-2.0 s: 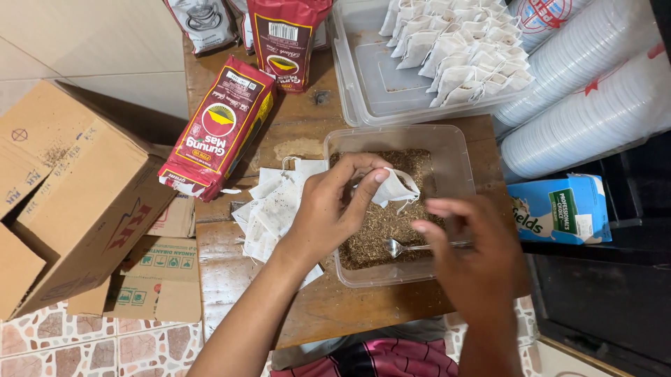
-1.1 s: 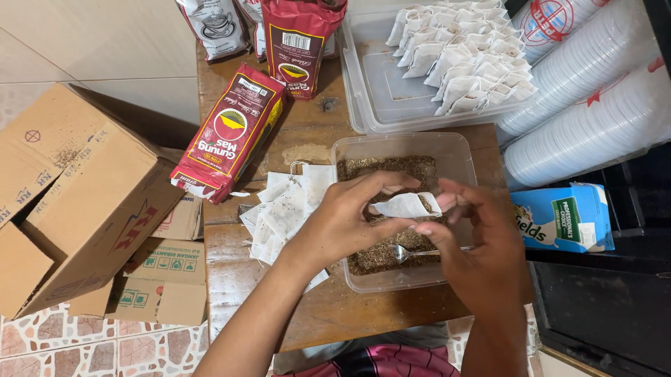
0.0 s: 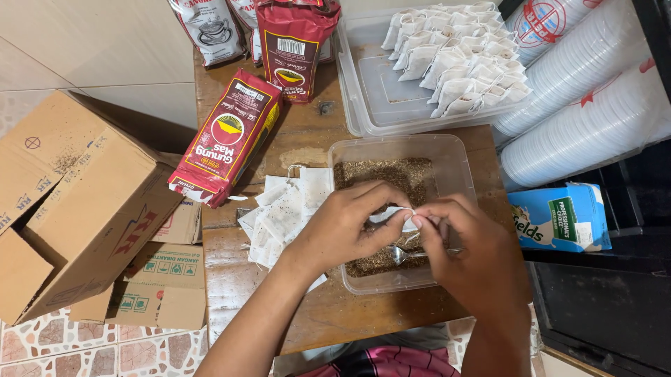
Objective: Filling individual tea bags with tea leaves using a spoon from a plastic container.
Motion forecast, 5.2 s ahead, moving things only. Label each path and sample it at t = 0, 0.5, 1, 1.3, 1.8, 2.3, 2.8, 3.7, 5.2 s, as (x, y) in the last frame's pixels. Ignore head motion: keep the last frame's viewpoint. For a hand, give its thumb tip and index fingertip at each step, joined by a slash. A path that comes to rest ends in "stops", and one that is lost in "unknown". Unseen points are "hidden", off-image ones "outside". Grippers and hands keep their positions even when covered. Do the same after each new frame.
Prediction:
white paper tea bag: (396, 218) (404, 220) (403, 217) (467, 255) (441, 218) (439, 215) (450, 218) (430, 229) (456, 229)
left hand: (408, 216)/(407, 208) (418, 243)/(423, 204) (415, 234)/(423, 201) (361, 189)/(373, 155) (335, 174)/(350, 149) (338, 174)/(353, 151) (340, 175)/(355, 152) (425, 289)/(430, 186) (372, 225)/(381, 182)
right hand: (421, 222)/(418, 216) (428, 231)/(426, 230) (423, 225)/(425, 221) (495, 247)/(493, 229) (476, 227)/(476, 217) (482, 236)/(476, 212) (503, 245)/(497, 204) (447, 239)/(458, 236) (479, 220)/(479, 207)

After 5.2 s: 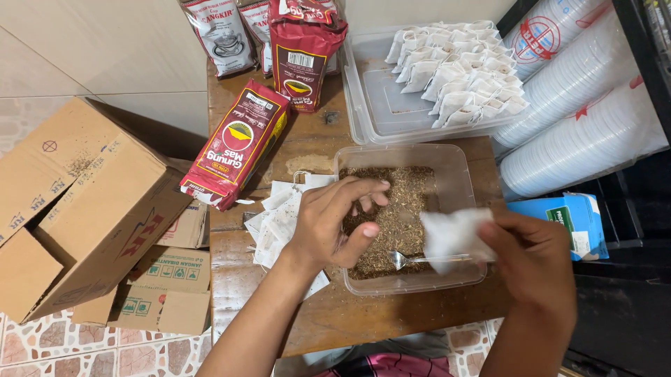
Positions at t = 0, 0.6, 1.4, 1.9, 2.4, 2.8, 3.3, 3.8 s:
white paper tea bag: (457, 236) (452, 233) (448, 224) (423, 240) (419, 223) (435, 76) (426, 89) (425, 87)
left hand: (376, 227)/(385, 187) (379, 227)/(386, 190) (382, 227)/(388, 192) (418, 261)/(429, 205) (416, 249)/(420, 211) (401, 209)/(400, 198) stops
right hand: (479, 228)/(479, 215) (471, 220)/(469, 221) (470, 224)/(469, 231) (444, 242)/(452, 246) (445, 222)/(448, 219) (456, 67)/(448, 67) (430, 94)/(425, 81) (440, 91)/(443, 54)

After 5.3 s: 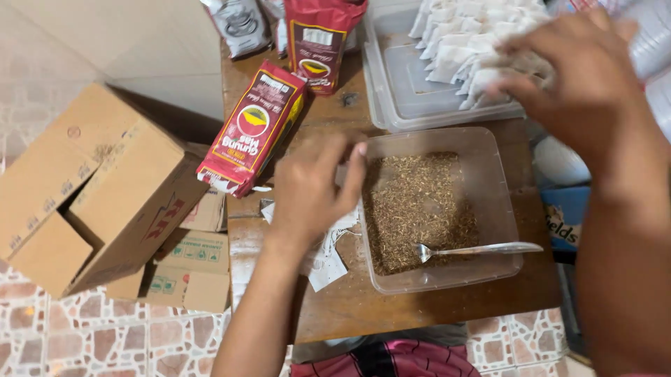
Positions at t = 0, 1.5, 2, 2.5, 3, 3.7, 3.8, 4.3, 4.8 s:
white paper tea bag: hidden (411, 177) (417, 208) (447, 210) (452, 218) (456, 220) (459, 219) (460, 214) (453, 214)
left hand: (357, 150)/(352, 158) (419, 189)/(405, 165) (445, 208)/(417, 194) (458, 220)/(427, 165) (461, 230)/(459, 185) (455, 231)/(460, 190) (456, 233)/(462, 190) (454, 227)/(464, 187) (453, 223)/(468, 188)
right hand: (486, 90)/(503, 53) (464, 249)/(471, 238) (434, 239)/(445, 229) (467, 224)/(471, 222) (467, 224)/(464, 220) (470, 220)/(471, 204) (474, 219)/(476, 201) (480, 221)/(464, 212) (461, 226)/(454, 222)

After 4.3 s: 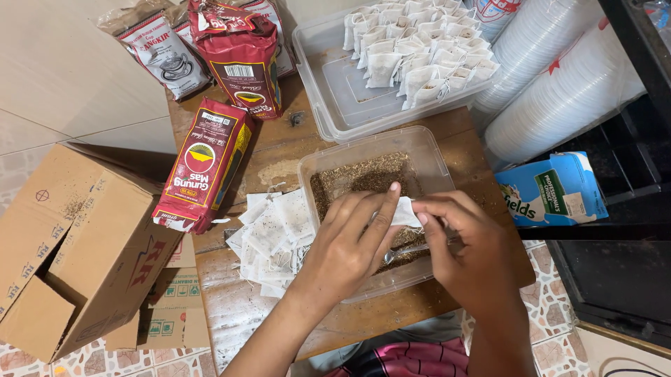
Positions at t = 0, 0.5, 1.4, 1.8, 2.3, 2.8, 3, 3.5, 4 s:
white paper tea bag: (404, 213) (397, 214) (365, 195) (363, 192) (368, 196) (374, 204) (372, 203) (381, 210) (377, 204)
long metal spoon: (416, 248) (416, 248) (420, 244) (412, 248) (511, 210) (484, 197) (484, 198) (468, 199) (445, 242)
left hand: (402, 226)/(396, 188) (398, 223)/(400, 188) (375, 204)/(365, 172) (374, 200)/(364, 171) (381, 211)/(362, 167) (386, 220)/(370, 169) (386, 221)/(368, 165) (393, 235)/(378, 170) (375, 218)/(369, 165)
right hand: (423, 216)/(409, 210) (409, 224)/(403, 221) (458, 234)/(465, 222) (427, 241)/(422, 258) (570, 203)/(547, 208) (536, 179)/(517, 190) (533, 177)/(515, 188) (491, 180)/(480, 186) (452, 240)/(439, 233)

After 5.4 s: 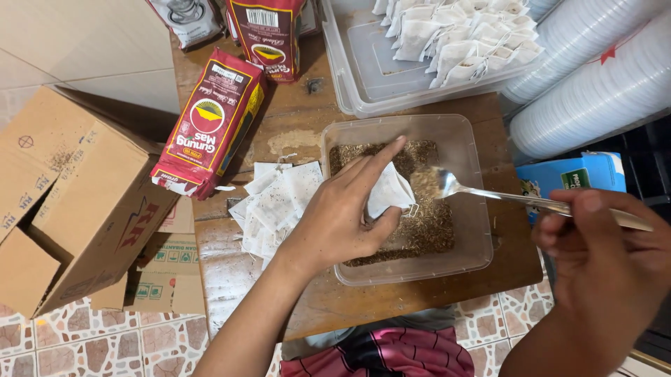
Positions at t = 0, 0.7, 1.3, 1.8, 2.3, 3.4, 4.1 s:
long metal spoon: (524, 200) (507, 215) (452, 243) (533, 203) (470, 224) (537, 201) (482, 213)
left hand: (395, 211)/(401, 139) (384, 204)/(389, 128) (379, 204)/(381, 122) (384, 207)/(390, 127) (386, 201)/(387, 128) (386, 204)/(382, 121) (387, 205)/(378, 122)
right hand: (584, 191)/(564, 198) (610, 298)/(570, 262) (479, 232)/(468, 231) (596, 197)/(574, 205) (521, 249)/(513, 242) (608, 196)/(582, 205) (546, 233)/(534, 223)

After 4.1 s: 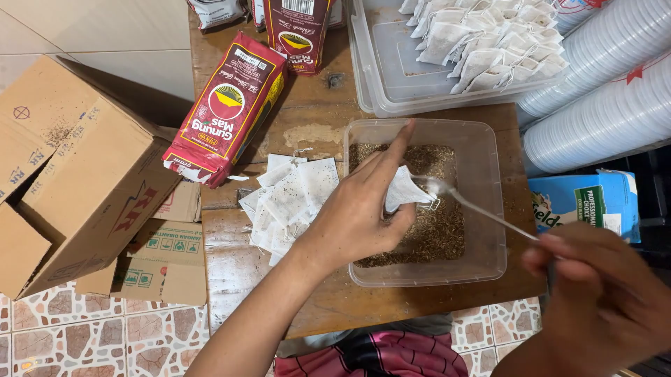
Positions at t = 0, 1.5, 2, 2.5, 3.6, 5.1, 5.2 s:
white paper tea bag: (406, 190) (407, 191) (412, 193) (423, 188) (430, 181) (418, 207) (413, 199)
long metal spoon: (503, 223) (534, 210) (515, 227) (546, 221) (565, 217) (496, 243) (490, 249)
left hand: (408, 208)/(408, 122) (408, 210)/(409, 124) (420, 211)/(413, 125) (393, 189)/(430, 155) (412, 181)/(424, 171) (419, 222)/(436, 170) (415, 212)/(432, 162)
right hand: (571, 248)/(555, 236) (600, 212)/(571, 218) (550, 230)/(539, 225) (602, 234)/(577, 224) (630, 216)/(599, 220) (556, 257)/(534, 244) (544, 305)/(524, 269)

